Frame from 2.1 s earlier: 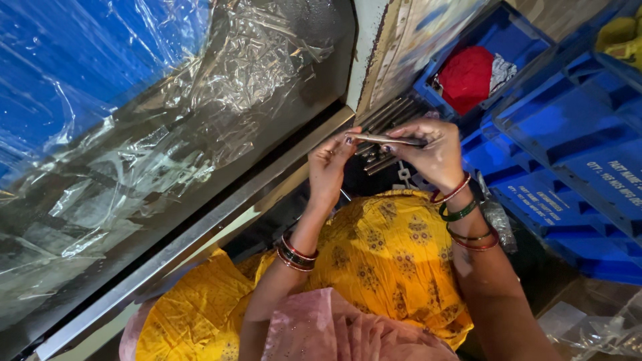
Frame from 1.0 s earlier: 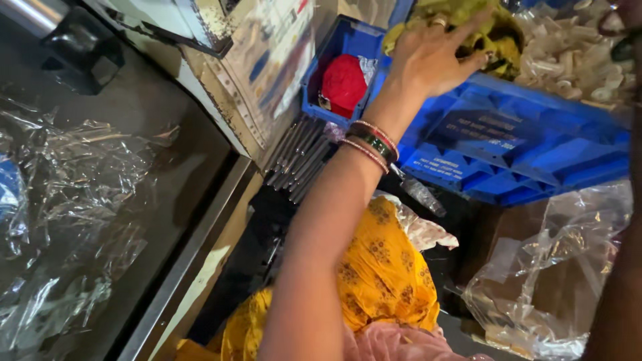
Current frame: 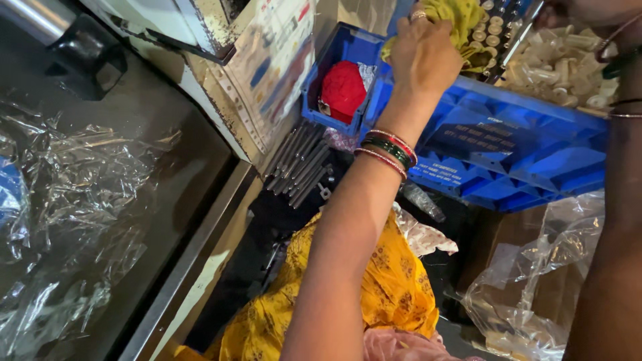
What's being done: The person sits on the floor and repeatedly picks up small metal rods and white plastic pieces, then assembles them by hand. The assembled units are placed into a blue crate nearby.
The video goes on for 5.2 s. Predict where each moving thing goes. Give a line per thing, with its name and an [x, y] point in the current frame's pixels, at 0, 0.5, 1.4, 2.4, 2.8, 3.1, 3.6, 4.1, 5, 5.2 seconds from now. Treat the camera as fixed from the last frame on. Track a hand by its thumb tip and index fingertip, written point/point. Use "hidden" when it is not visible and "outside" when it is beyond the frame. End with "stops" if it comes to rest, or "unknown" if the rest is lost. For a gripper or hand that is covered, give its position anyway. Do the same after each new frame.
yellow-green rag: [449, 22] [452, 31] [406, 43] stops
dark steel rod: hidden hidden hidden hidden hidden [277, 200] [270, 241] [303, 207] [303, 199] [307, 200]
small metal clamp (lathe dog): hidden hidden hidden hidden hidden [272, 235] [256, 249] [275, 230] [302, 203] [307, 197]
left hand: [446, 43]/[446, 32] [447, 44]/[445, 35] [383, 143]/[394, 111] [306, 238]/[308, 231] [309, 237]/[306, 232] [303, 230]/[281, 229] [296, 239]/[271, 243] [297, 228]/[282, 239] [266, 227]/[282, 226] [244, 244]/[263, 241]

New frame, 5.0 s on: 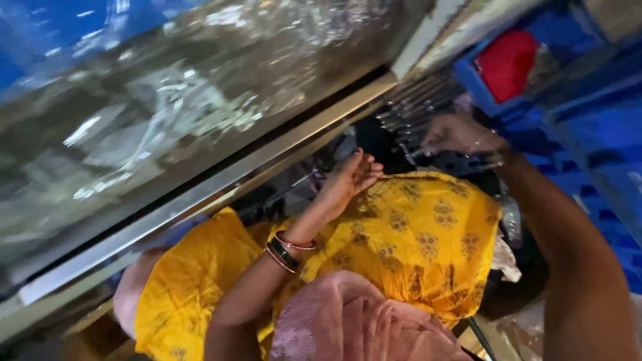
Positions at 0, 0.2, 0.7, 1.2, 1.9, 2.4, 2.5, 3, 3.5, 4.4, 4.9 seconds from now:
dark steel rod: [425, 151] [424, 155] hidden hidden [452, 170] hidden hidden hidden hidden hidden hidden
left hand: [356, 154]/[369, 163] [329, 157]/[347, 165] [191, 220]/[223, 207] [407, 120]/[422, 123] [381, 111]/[402, 83] [383, 129]/outside [332, 126]/[248, 4] [157, 120]/[39, 74] [159, 118]/[47, 81] [160, 108]/[49, 70] [278, 149]/[278, 120]
right hand: [424, 154]/[423, 147] [430, 154]/[423, 151] [423, 149]/[413, 137] [538, 126]/[538, 109] [608, 114]/outside [446, 94]/outside [385, 81]/outside [292, 39]/outside [303, 50]/outside [288, 63]/outside [290, 59]/outside

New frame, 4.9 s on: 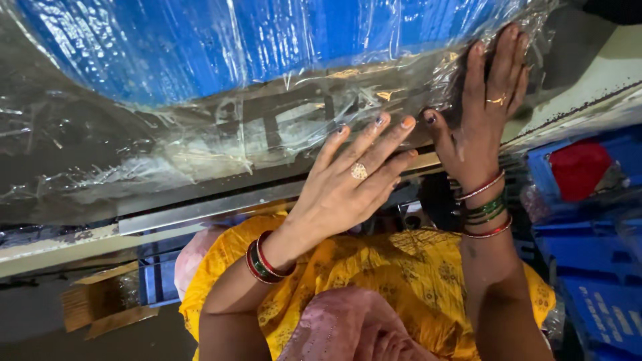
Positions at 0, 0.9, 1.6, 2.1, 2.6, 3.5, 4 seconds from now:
left hand: [392, 178]/[407, 156] [335, 130]/[340, 106] [333, 128]/[340, 107] [330, 126]/[328, 81] stops

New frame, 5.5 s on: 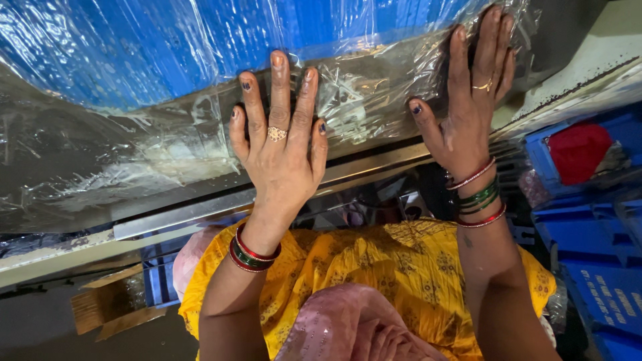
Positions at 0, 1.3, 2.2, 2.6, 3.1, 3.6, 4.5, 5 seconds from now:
left hand: [317, 118]/[310, 75] [175, 112]/[124, 74] [341, 142]/[328, 94] [333, 128]/[320, 81] stops
right hand: [413, 103]/[459, 43] [415, 105]/[464, 46] [427, 127]/[491, 72] [408, 111]/[446, 52] [405, 111]/[443, 52] stops

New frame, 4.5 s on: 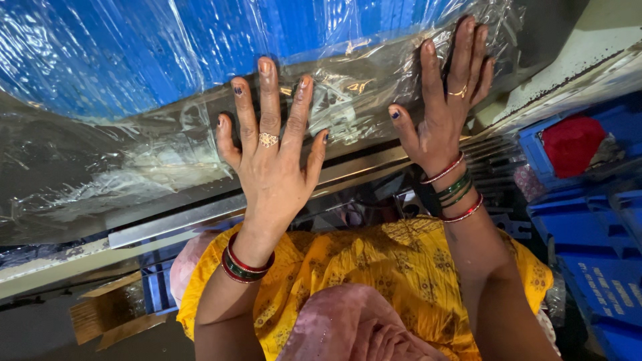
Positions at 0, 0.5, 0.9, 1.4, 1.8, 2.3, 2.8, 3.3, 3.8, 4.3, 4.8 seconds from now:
sliding machine door with blue window: [256, 62] [256, 62] [256, 62] [256, 62] [256, 62] [256, 62] [256, 62] [256, 62] [256, 62] [272, 34] [66, 106]
left hand: [321, 128]/[305, 82] [320, 127]/[303, 81] [320, 127]/[303, 80] [320, 127]/[304, 81] [320, 128]/[302, 81] [320, 128]/[302, 81] [324, 130]/[308, 82] [326, 134]/[322, 105] outside outside [275, 15]/[280, 15]

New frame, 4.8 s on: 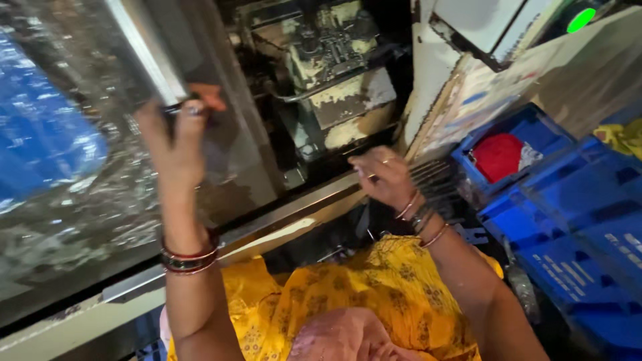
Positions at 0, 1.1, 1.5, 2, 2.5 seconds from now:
dark steel rod: hidden [432, 219] [432, 219] [432, 219] [446, 216]
small metal clamp (lathe dog): hidden [418, 218] [418, 218] [418, 218] [434, 214]
sliding machine door with blue window: [70, 175] outside stops
shiny steel shaft with clamp: hidden [110, 70] [142, 68] [177, 91] [412, 194]
left hand: [195, 98]/[206, 99] [184, 135]/[176, 126] [132, 58]/[127, 61] [176, 77]/[171, 70] [400, 212]/[399, 204]

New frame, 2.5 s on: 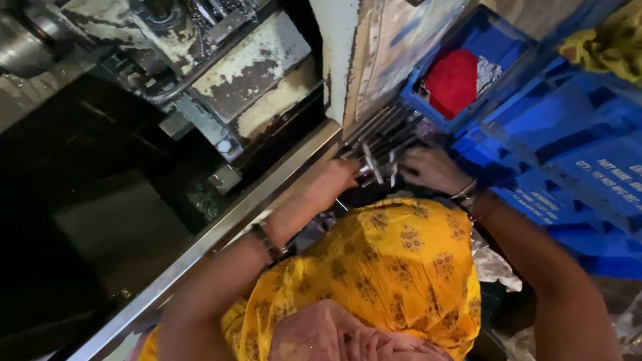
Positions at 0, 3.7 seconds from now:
dark steel rod: [406, 168] outside
small metal clamp (lathe dog): [393, 170] outside
shiny steel shaft with clamp: [359, 168] [212, 280]
left hand: [355, 182]/[352, 172] outside

